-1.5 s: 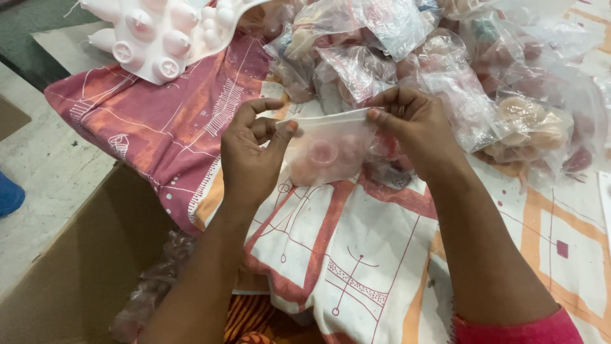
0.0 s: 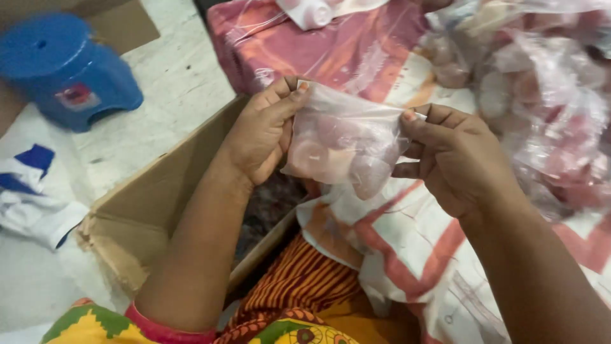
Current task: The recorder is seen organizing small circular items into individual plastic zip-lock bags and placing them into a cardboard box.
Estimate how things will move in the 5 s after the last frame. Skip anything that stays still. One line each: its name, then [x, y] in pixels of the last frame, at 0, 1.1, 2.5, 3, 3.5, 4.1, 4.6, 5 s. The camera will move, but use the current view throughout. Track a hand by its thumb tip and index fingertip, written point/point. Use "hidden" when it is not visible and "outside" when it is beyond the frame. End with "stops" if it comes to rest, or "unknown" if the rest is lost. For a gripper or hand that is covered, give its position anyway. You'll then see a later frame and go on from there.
zip bag of pale pink round pieces: [346, 141] [288, 219] hidden hidden hidden hidden hidden hidden
zip bag of peach round pieces: [537, 76] [537, 76] [537, 76] [537, 76] [537, 76] [516, 70] [605, 48] [481, 106]
left hand: [303, 88]/[312, 91] [273, 212]/[266, 203] [277, 220]/[278, 219] [260, 115]/[260, 100] [463, 119]/[467, 81] [476, 96]/[480, 77] [488, 85]/[476, 46] [467, 83]/[456, 73]
right hand: [406, 113]/[397, 121] [313, 204]/[313, 203] [287, 204]/[289, 196] [238, 96]/[248, 79] [528, 94]/[541, 81] [501, 96]/[518, 80] outside [520, 86]/[512, 94]

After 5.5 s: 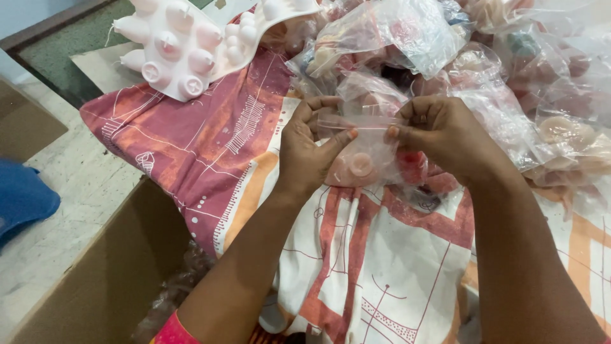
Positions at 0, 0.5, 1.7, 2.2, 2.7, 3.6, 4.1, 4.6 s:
left hand: [355, 134]/[339, 101] [347, 127]/[334, 99] [355, 134]/[340, 100] [351, 133]/[337, 102] [338, 125]/[321, 99] [350, 140]/[340, 105] [341, 131]/[328, 104] [334, 124]/[337, 120]
right hand: [390, 132]/[393, 138] [392, 133]/[397, 140] [376, 141]/[376, 141] [371, 143]/[376, 138] [367, 141]/[370, 139] [372, 140]/[375, 133] [377, 130]/[379, 126] [381, 124]/[385, 125]

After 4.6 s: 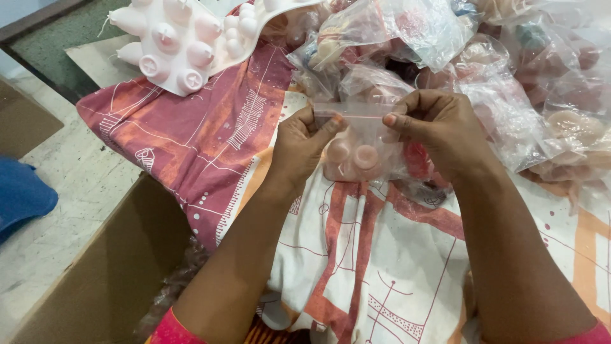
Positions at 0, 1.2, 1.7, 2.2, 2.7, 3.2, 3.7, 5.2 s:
zip bag of peach round pieces: [358, 145] [359, 151] [361, 155] [360, 159] [360, 160] [359, 154] [359, 152] [247, 158]
left hand: [339, 119]/[342, 115] [349, 127]/[348, 124] [353, 132]/[353, 129] [355, 136]/[357, 133] [352, 135]/[354, 132] [349, 131]/[348, 129] [342, 125]/[347, 123] [217, 170]/[237, 146]
right hand: [388, 119]/[392, 120] [382, 131]/[382, 126] [372, 135]/[375, 136] [366, 138]/[368, 136] [367, 138]/[370, 135] [383, 139]/[393, 140] [392, 133]/[399, 137] [272, 147]/[267, 149]

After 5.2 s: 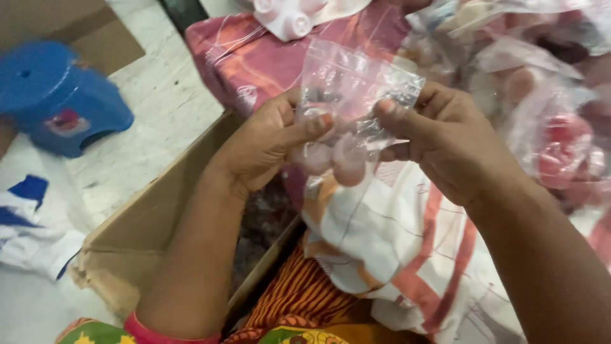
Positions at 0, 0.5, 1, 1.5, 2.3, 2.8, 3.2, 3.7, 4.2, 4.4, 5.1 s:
zip bag of peach round pieces: [351, 113] [238, 202] [246, 237] hidden hidden hidden hidden hidden hidden hidden hidden
zip bag of red round pieces: [559, 148] hidden hidden hidden hidden [546, 144] [541, 158] [477, 181] [466, 178] [465, 178] [459, 177]
left hand: [325, 117]/[337, 101] [235, 199]/[243, 198] [248, 241]/[240, 240] [235, 231]/[228, 226] [448, 168]/[430, 153] [492, 150]/[479, 126] [505, 143]/[507, 130] [452, 156]/[449, 147] [443, 160]/[443, 149] [443, 159]/[443, 147] [437, 161]/[438, 135]
right hand: [385, 105]/[372, 108] [230, 190]/[246, 166] [290, 225]/[297, 215] [256, 222]/[266, 207] [467, 147]/[458, 140] [565, 111]/[564, 96] [558, 124]/[569, 75] [489, 167]/[489, 161] [469, 166]/[471, 160] [465, 163]/[463, 155] [455, 162]/[461, 157]

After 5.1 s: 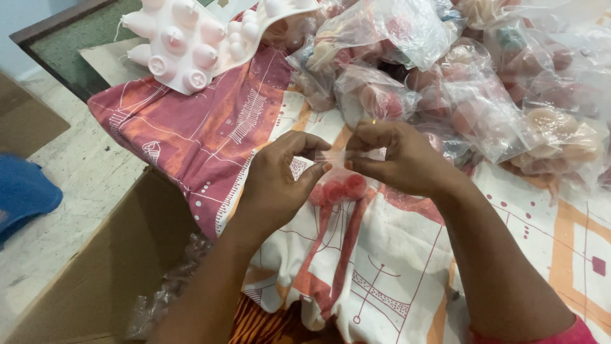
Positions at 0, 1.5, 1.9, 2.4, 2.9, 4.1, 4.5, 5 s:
left hand: [328, 169]/[324, 148] [334, 169]/[332, 136] [339, 170]/[339, 138] [319, 164]/[316, 128] [317, 164]/[306, 132] [336, 169]/[327, 148] [341, 167]/[339, 160] [325, 157]/[316, 155]
right hand: [347, 167]/[351, 161] [352, 169]/[360, 162] [357, 172]/[365, 163] [377, 165]/[386, 156] [378, 159]/[391, 154] [354, 164]/[361, 160] [349, 167]/[358, 163] [366, 160]/[364, 157]

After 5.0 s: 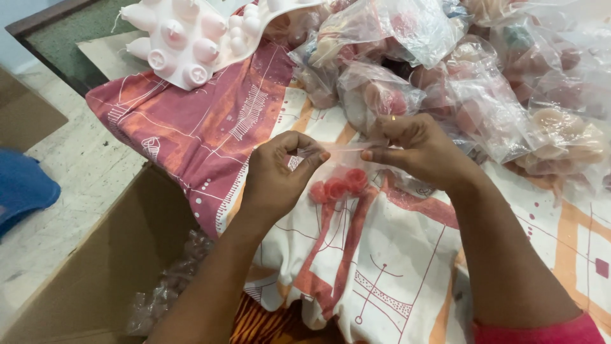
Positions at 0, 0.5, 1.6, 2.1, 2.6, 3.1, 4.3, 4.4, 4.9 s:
zip bag of red round pieces: [341, 175] [343, 174] [216, 182] [170, 235] [206, 281] hidden hidden hidden hidden
zip bag of pink round pieces: hidden hidden hidden hidden hidden hidden [436, 113] [451, 103] [480, 95]
left hand: [326, 155]/[317, 152] [321, 155]/[315, 154] [181, 192]/[198, 167] [175, 241]/[181, 233] [211, 281]/[208, 281] [219, 292]/[198, 281] [421, 142]/[419, 112] [439, 124]/[443, 96] [441, 124]/[445, 81]
right hand: [367, 157]/[365, 154] [376, 149]/[382, 151] [234, 168]/[238, 173] [170, 237]/[190, 201] [224, 255]/[235, 240] [226, 260]/[234, 240] [433, 128]/[428, 110] [459, 116]/[466, 94] [473, 128]/[485, 118]

